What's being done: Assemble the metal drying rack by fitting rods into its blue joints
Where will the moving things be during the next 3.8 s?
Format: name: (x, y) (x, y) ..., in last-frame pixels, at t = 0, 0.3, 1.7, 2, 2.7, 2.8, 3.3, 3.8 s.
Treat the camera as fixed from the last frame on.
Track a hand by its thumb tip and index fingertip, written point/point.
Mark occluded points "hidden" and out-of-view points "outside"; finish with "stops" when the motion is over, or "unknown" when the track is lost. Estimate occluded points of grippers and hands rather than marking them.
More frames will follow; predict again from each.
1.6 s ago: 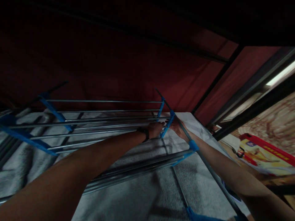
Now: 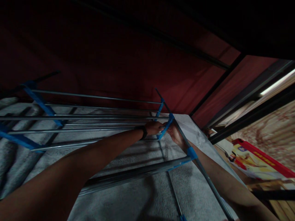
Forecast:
left hand: (164, 129)/(163, 132) (164, 130)/(162, 132) (162, 123)/(164, 123) (163, 121)/(164, 123) (165, 121)/(164, 124) (165, 121)/(164, 124) stops
right hand: (170, 119)/(166, 125) (169, 119)/(165, 125) (171, 118)/(170, 121) stops

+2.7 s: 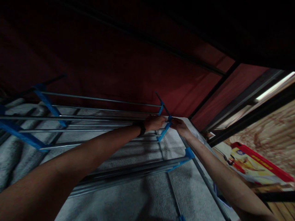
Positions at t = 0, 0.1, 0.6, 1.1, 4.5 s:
metal drying rack with blue joints: (113, 139) (113, 139) (113, 138) (114, 139) (89, 154)
left hand: (165, 123)/(164, 126) (165, 123)/(164, 126) (164, 124)/(165, 123) (165, 123)/(165, 124) (23, 156)/(31, 145)
right hand: (170, 120)/(171, 123) (170, 120)/(171, 123) (169, 119)/(170, 123) (169, 120)/(169, 122) (42, 160)/(44, 167)

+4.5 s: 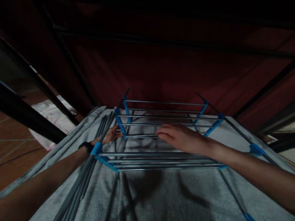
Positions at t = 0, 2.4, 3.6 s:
right hand: (159, 135)/(156, 140) (151, 140)/(144, 134) (157, 138)/(153, 138)

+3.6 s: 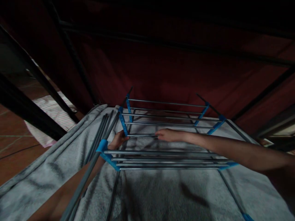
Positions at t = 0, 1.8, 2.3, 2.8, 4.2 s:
left hand: (131, 138)/(128, 134) (131, 132)/(130, 131) stops

